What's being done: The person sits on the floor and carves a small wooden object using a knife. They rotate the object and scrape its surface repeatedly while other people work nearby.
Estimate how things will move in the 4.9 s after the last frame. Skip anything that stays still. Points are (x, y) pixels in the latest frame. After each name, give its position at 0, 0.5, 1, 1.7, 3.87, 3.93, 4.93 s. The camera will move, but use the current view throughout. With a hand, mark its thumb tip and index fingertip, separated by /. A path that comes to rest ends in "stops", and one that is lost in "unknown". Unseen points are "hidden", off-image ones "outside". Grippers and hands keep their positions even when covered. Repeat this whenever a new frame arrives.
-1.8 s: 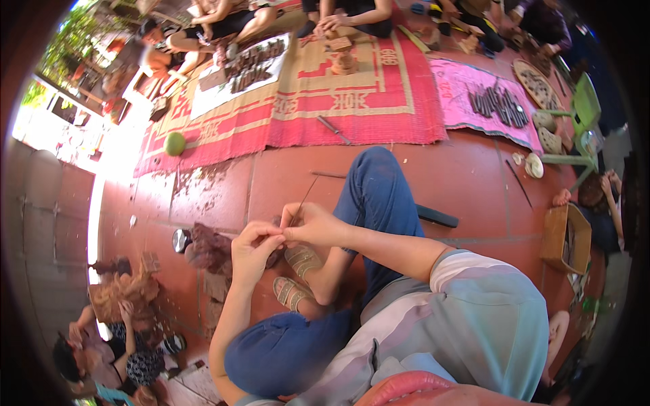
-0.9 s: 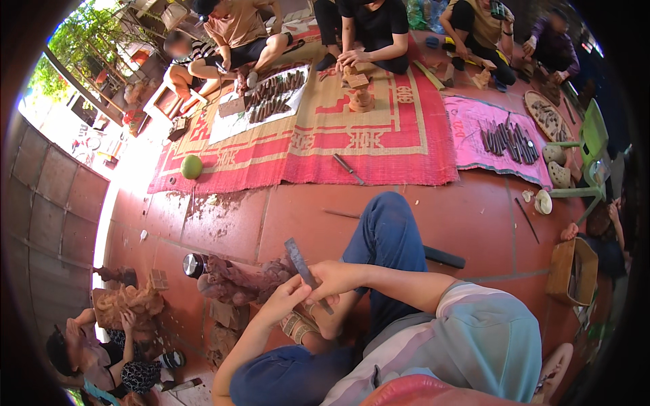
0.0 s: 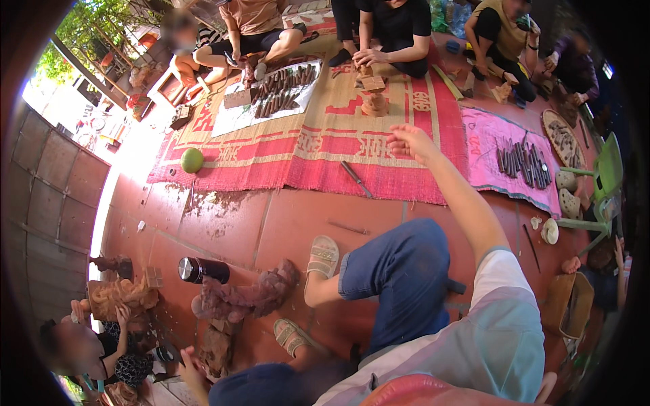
flat metal carving blade: hidden hidden hidden hidden (276, 273) (275, 273) (278, 294)
light wooden figurine with square base: (374, 96) (374, 96) (372, 101) (394, 157) (397, 163) stops
left hand: (180, 353)/(189, 353) (313, 337)/(313, 340) (324, 344)/(318, 342) (277, 345)/(283, 341) (279, 281)/(297, 280) (279, 282)/(297, 281) (273, 291)/(290, 286)
right hand: (392, 131)/(388, 130) (379, 86)/(380, 94) (385, 91)/(385, 91) (410, 166)/(408, 165) (437, 130)/(431, 137) (426, 130)/(422, 137) (349, 303)/(337, 300)

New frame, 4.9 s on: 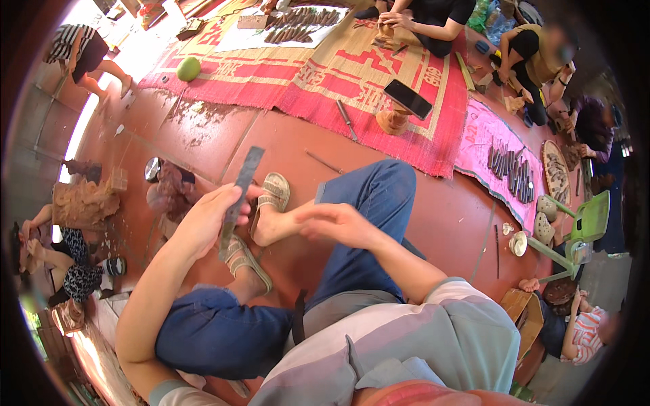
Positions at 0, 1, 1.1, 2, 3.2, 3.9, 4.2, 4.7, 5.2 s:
flat metal carving blade: (241, 193) (285, 167) (286, 167) (251, 187) (253, 174) stops
left hand: (237, 186)/(255, 188) outside (117, 362)/(141, 330) (151, 184)/(160, 173) stops
right hand: (311, 225)/(299, 220) (259, 175)/(258, 175) (260, 174)/(258, 172) (236, 194)/(236, 192) (233, 186)/(236, 185) stops

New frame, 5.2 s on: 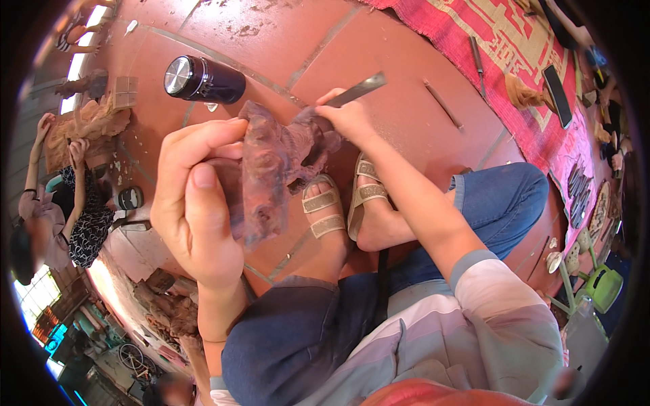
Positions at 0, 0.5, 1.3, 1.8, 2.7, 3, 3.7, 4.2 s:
flat metal carving blade: (351, 94) (355, 98) (365, 92) (347, 95) (331, 91) (327, 87) (346, 68) (340, 69)

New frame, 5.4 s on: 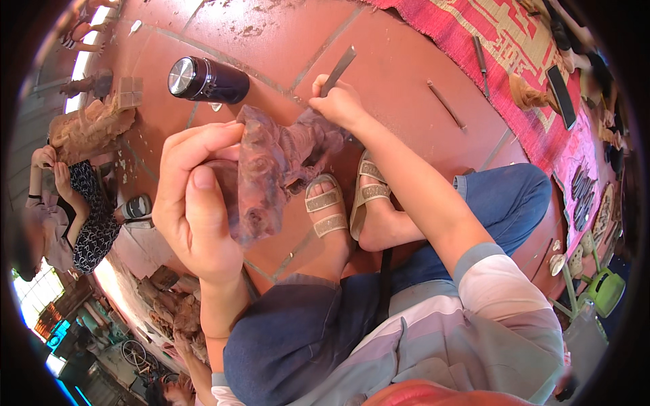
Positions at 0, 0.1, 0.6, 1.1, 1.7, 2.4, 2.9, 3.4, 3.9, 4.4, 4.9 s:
flat metal carving blade: (336, 73) (352, 73) (342, 74) (361, 78) (332, 87) (358, 90) (386, 94) (376, 95) (370, 103) (379, 93) (376, 95)
dark reddish wooden statue: (275, 163) (282, 162) (281, 164) (285, 165) (275, 166) (280, 169) (281, 169) (279, 169) (281, 168) (289, 165) (289, 166)
left hand: (200, 170)/(226, 132) (206, 169)/(230, 133) (199, 174)/(222, 131) (207, 176)/(230, 133) (203, 169)/(228, 133) (206, 163)/(233, 128) (208, 166)/(233, 133) (209, 167)/(234, 134) (220, 165)/(241, 137) (226, 160)/(245, 135) (228, 159)/(247, 134)
right hand: (318, 101)/(322, 97) (325, 101)/(328, 98) (321, 101)/(322, 97) (324, 106)/(331, 101) (308, 108)/(318, 104) (322, 106)/(331, 103) (338, 102)/(350, 99) (334, 106)/(344, 103) (330, 112)/(340, 111) (339, 101)/(348, 99) (335, 105)/(345, 101)

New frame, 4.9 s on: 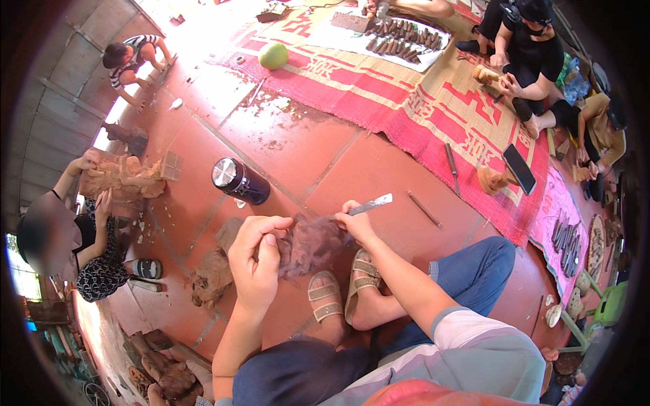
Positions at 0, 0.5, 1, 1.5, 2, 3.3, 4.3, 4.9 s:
flat metal carving blade: (367, 206) (355, 206) (348, 204) (352, 204) (350, 69) (307, 85) (311, 31) (376, 214)
left hand: (273, 236)/(286, 224) (271, 235)/(285, 224) (273, 233)/(286, 221) (264, 228)/(277, 205) (266, 235)/(287, 210) (281, 223)/(292, 208) stops
right hand: (335, 215)/(343, 212) (330, 216)/(335, 215) (329, 214)/(333, 213) (327, 214)/(333, 213) (314, 81)/(325, 59) (324, 113)/(308, 100) (298, 70)/(294, 50) (355, 230)/(355, 206)

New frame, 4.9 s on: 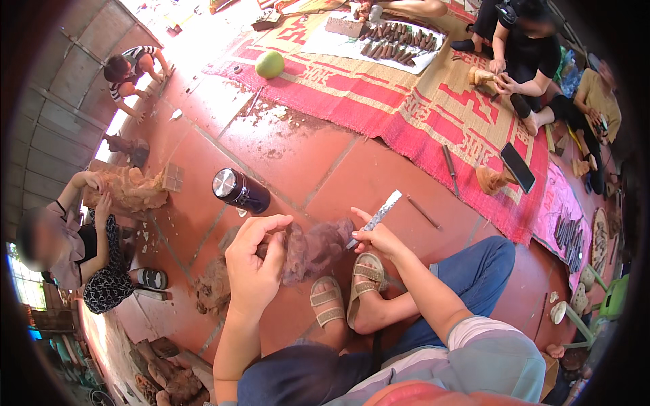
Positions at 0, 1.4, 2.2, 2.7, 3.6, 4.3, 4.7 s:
right hand: (355, 235)/(355, 211) (354, 233)/(358, 230) stops

